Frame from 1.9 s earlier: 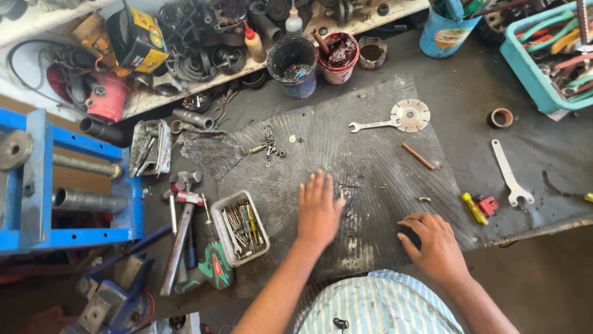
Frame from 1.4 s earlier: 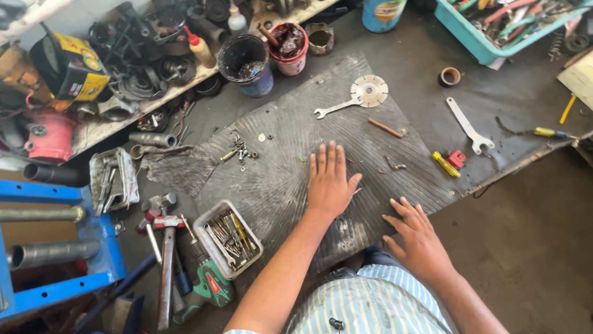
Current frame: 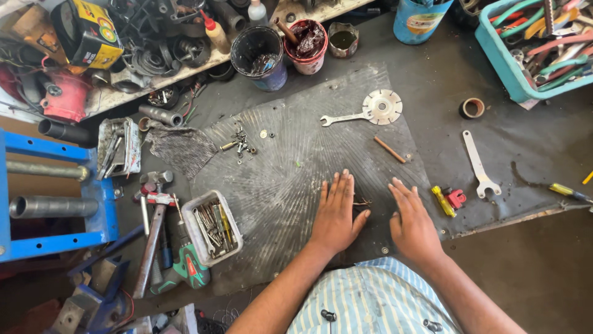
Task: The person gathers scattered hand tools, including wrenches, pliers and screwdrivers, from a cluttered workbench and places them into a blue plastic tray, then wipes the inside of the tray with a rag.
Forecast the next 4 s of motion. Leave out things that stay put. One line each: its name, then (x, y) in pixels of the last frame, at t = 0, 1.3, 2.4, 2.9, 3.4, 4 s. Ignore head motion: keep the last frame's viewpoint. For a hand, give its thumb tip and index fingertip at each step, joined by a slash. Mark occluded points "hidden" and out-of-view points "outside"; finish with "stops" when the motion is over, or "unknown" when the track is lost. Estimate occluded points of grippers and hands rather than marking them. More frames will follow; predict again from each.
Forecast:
left hand: (370, 213)/(351, 176) (344, 209)/(347, 191) outside (347, 202)/(346, 183) (340, 227)/(348, 213) (340, 228)/(342, 219)
right hand: (396, 216)/(388, 186) (391, 218)/(386, 200) stops

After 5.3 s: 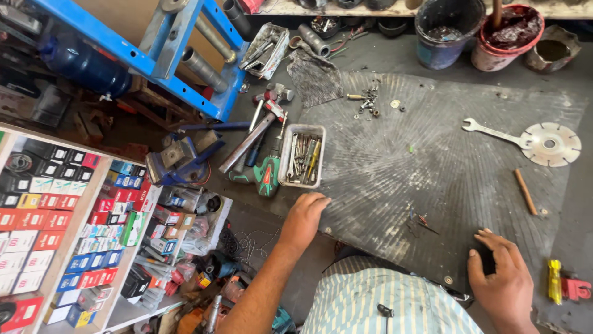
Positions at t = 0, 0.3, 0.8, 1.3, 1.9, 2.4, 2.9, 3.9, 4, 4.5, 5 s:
turquoise plastic tray: outside outside outside outside outside outside outside outside outside (574, 252) (427, 215)
small clear tub of drill bits: (303, 156) (303, 156) (306, 145) (302, 58) (301, 72) stops
heap of pliers and wrenches: outside outside outside outside outside outside outside outside outside outside (455, 216)
left hand: (320, 209)/(328, 199) (319, 213)/(319, 202) (301, 175)/(307, 171) (311, 84)/(307, 79) (339, 136)/(333, 137) (443, 221)/(441, 212) (523, 242)/(536, 235) outside outside (469, 226)/(476, 222) (360, 215)/(368, 205)
right hand: (474, 250)/(479, 237) (411, 248)/(434, 221) (368, 235)/(386, 208) (391, 269)/(418, 252) (457, 292)/(464, 294) outside outside outside outside outside (485, 237)/(487, 231)

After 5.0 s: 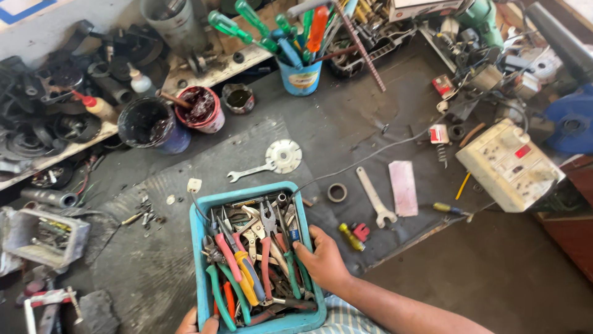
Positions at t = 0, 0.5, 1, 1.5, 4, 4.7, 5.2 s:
turquoise plastic tray: (257, 260) (228, 270) (225, 263) (209, 275) (213, 269) (213, 269) (219, 271)
black power cord with white plug: (194, 186) (194, 186) (195, 174) hidden (340, 166) stops
heap of pliers and wrenches: (255, 262) (220, 273) (217, 270) (196, 285) (213, 267) (213, 267) (220, 268)
left hand: (218, 305)/(219, 288) (164, 313)/(165, 311) (152, 307)/(141, 296) (125, 323)/(115, 312) unknown
right hand: (296, 244)/(295, 237) (249, 275)/(258, 263) (258, 247)/(266, 234) (260, 243)/(278, 242) (354, 171)/(365, 159) (235, 308)/(236, 286) (264, 272)/(282, 234)

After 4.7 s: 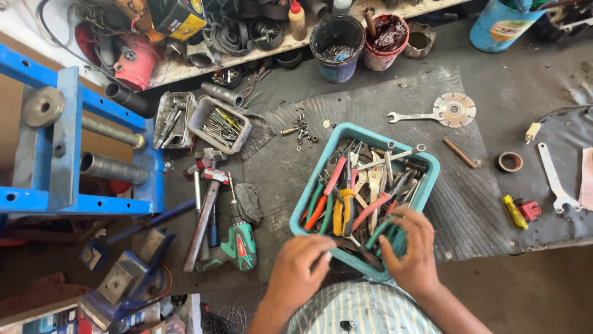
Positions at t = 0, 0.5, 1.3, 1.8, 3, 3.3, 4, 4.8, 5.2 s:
turquoise plastic tray: (365, 199) (370, 202) (490, 146) (425, 164) (436, 172) (441, 169) (416, 180) (375, 173) (380, 153)
heap of pliers and wrenches: (363, 197) (368, 200) (489, 155) (382, 196) (419, 221) stops
left hand: (330, 255)/(330, 242) (319, 208)/(311, 184) (407, 202)/(409, 184) (322, 237)/(323, 223) (451, 284)/(502, 243) (462, 251)/(511, 238) (418, 231)/(455, 224) (352, 223)/(356, 215) (350, 206)/(343, 197)
right hand: (385, 237)/(399, 217) (412, 217)/(439, 188) (539, 155)/(538, 152) (425, 196)/(445, 193) (433, 277)/(471, 234) (389, 250)/(416, 235) (357, 244)/(374, 227) (335, 220)/(371, 209) (352, 228)/(392, 218)

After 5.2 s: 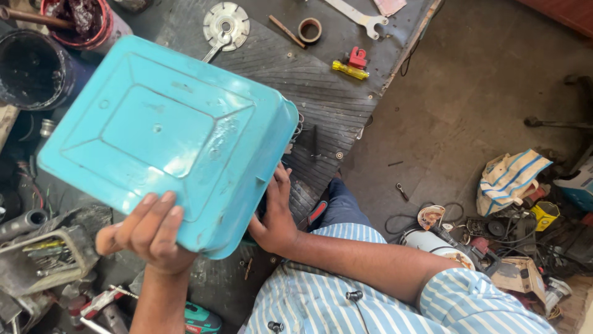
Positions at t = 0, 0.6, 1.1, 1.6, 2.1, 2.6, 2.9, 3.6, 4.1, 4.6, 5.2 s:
turquoise plastic tray: (167, 144) (133, 188) (175, 184) (196, 65) outside outside (468, 9) (500, 44) (402, 87) (385, 84) (368, 71)
flat silver pin spanner: (357, 15) (357, 15) (357, 15) (357, 15) (357, 15) (357, 15) (357, 15) (326, 29) (259, 69) (256, 80) (256, 80)
small red pipe cutter: (358, 58) (358, 58) (358, 58) (358, 58) (358, 58) hidden hidden hidden (265, 91) (254, 81) (254, 81)
short brown pipe ring: (309, 31) (309, 31) (309, 31) (309, 31) (309, 31) (309, 31) (309, 31) (297, 17) outside outside hidden
short copper rod: (287, 32) (287, 32) (287, 32) (287, 32) (287, 32) (287, 32) (287, 32) (287, 32) (287, 32) (287, 32) (260, 33)
left hand: (200, 216)/(183, 216) (122, 291)/(77, 284) (158, 267)/(121, 264) (231, 84)/(239, 52) outside (429, 64)/(455, 42) (371, 69)/(378, 35) (346, 61)/(343, 33) (274, 97)/(279, 69) (277, 32)/(282, 11) (249, 32)/(250, 25)
right hand: (246, 209)/(264, 167) (305, 223)/(285, 219) (295, 211)/(276, 208) (411, 165)/(408, 148) (381, 123)/(380, 95) (528, 5)/(487, 5) (547, 23)/(489, 35) (543, 57)/(529, 65) (453, 75)/(442, 70) (433, 76)/(424, 71) (412, 70)/(417, 50)

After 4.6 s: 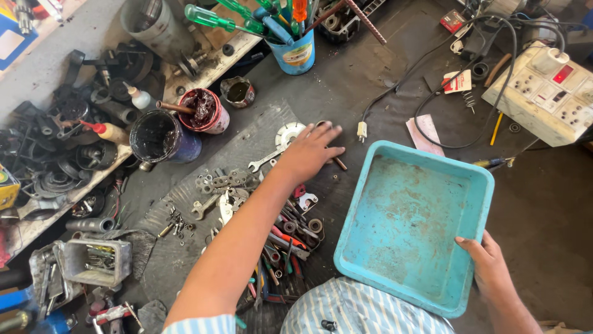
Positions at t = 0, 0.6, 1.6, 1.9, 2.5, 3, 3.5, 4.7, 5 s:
turquoise plastic tray: (415, 225) (400, 211) (348, 161) stops
short brown pipe ring: (322, 125) hidden (248, 128) stops
short copper rod: (338, 162) (316, 156) hidden hidden hidden hidden hidden hidden hidden
small metal ratchet wrench: hidden hidden (427, 316) (427, 316) (427, 316) (429, 313) outside hidden hidden
thin dark metal rod: (423, 279) (423, 279) (423, 279) (423, 279) (423, 279) (426, 285) (423, 323) (416, 284) (397, 260)
left hand: (329, 162)/(339, 148) (307, 155)/(310, 150) (368, 308)/(379, 296) outside (416, 318)/(418, 312) (457, 296)/(457, 288) outside/(466, 315) (428, 333)/(434, 329) (378, 301)/(383, 303)
right hand: (462, 240)/(457, 228) (440, 229)/(452, 211) (389, 288)/(396, 274) outside/(396, 321) (417, 327)/(424, 329) (445, 301)/(450, 297) outside (453, 307)/(451, 301) (419, 280)/(420, 277)

